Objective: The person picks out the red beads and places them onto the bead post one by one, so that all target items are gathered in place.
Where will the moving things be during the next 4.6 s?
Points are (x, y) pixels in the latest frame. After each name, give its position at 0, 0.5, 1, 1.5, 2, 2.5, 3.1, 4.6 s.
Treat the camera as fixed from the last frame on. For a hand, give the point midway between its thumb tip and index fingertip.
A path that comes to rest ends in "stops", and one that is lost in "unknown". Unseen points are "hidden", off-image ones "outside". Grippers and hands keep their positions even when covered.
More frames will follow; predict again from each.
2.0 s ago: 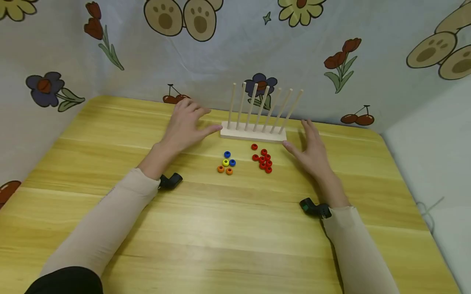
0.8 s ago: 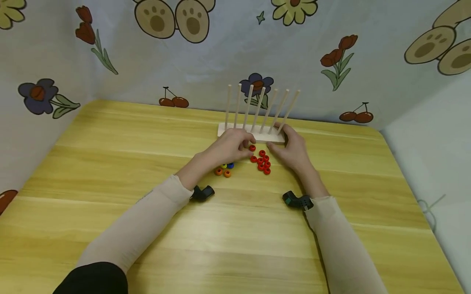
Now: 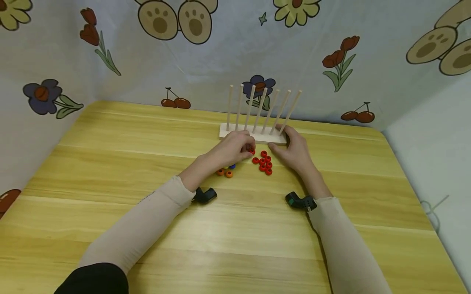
red bead: (252, 151) (248, 137) (241, 94) (233, 81) hidden hidden (229, 129) (229, 129)
red bead: (255, 161) (255, 161) (255, 161) (255, 161) (255, 161) (255, 161) (255, 161) (258, 150)
left hand: (257, 154) (253, 140) (247, 95) (238, 80) (238, 82) (254, 104) (260, 148) (263, 152)

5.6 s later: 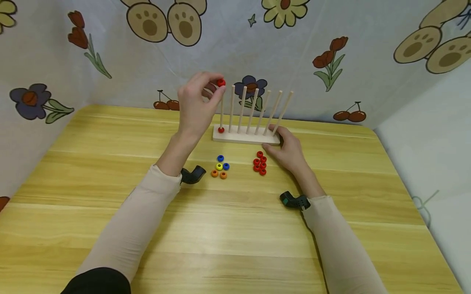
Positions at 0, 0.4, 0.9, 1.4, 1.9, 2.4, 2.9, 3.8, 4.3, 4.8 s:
red bead: (221, 82) (221, 83) (222, 127) stops
red bead: (260, 154) (260, 154) (260, 154) (260, 154) (260, 154) (260, 154) (255, 153) (249, 120) (227, 84) (224, 86)
left hand: (227, 82) (228, 82) (227, 81) (242, 97) (258, 135) (262, 152) (259, 156) (255, 122) (234, 83) (229, 84)

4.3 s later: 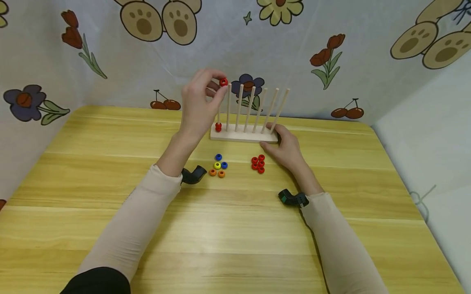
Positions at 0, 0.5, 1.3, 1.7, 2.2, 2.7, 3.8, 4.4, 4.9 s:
red bead: (223, 82) (221, 85) (219, 84) (220, 91) hidden hidden (218, 122) stops
red bead: (255, 160) (255, 160) (255, 160) (255, 160) (255, 160) (255, 160) (255, 160) (254, 157) (254, 140)
left hand: (230, 82) (226, 83) (225, 84) (226, 89) (239, 95) (251, 122) (261, 160) (258, 160) (259, 143)

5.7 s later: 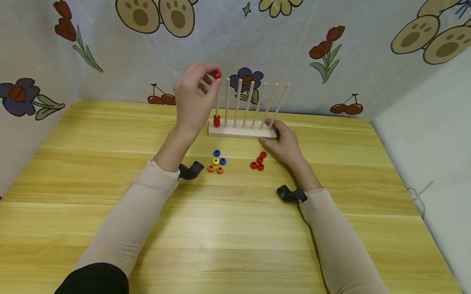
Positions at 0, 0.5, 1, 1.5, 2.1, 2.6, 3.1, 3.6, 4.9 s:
red bead: (217, 74) (218, 80) (217, 114) stops
red bead: (254, 165) (254, 165) (254, 165) (254, 165) (254, 165) (254, 165) (254, 165) (256, 164) (254, 151)
left hand: (225, 73) (223, 71) (223, 77) (239, 95) (252, 142) (249, 157) (259, 168) (259, 167) (259, 152)

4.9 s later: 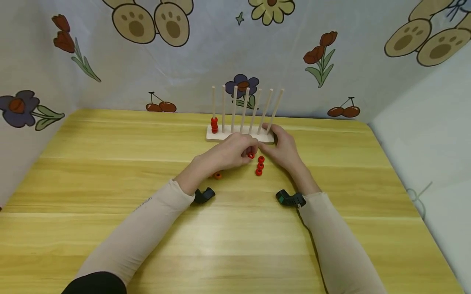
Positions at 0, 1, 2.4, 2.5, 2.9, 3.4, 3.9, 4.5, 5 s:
red bead: (251, 155) (223, 91) (213, 116) stops
red bead: (261, 159) (261, 159) (261, 159) (261, 159) (261, 159) (254, 161) (255, 144) (233, 100) (213, 86)
left hand: (256, 157) (229, 90) (253, 130) (256, 137) (266, 160) (259, 163) (259, 146) (239, 100) (218, 85)

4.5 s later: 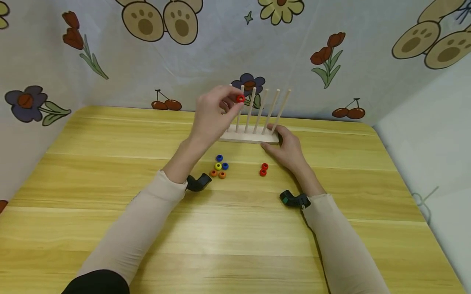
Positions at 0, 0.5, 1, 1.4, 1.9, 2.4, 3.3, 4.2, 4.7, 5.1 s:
red bead: (240, 99) (220, 85) (220, 95) (220, 102) (220, 111) stops
red bead: (264, 167) (264, 167) (264, 167) (264, 167) (264, 167) (264, 167) (264, 165) (246, 107) (221, 84) (220, 106)
left hand: (247, 100) (225, 84) (224, 82) (245, 103) (259, 143) (258, 157) (267, 168) (252, 108) (227, 82) (225, 80)

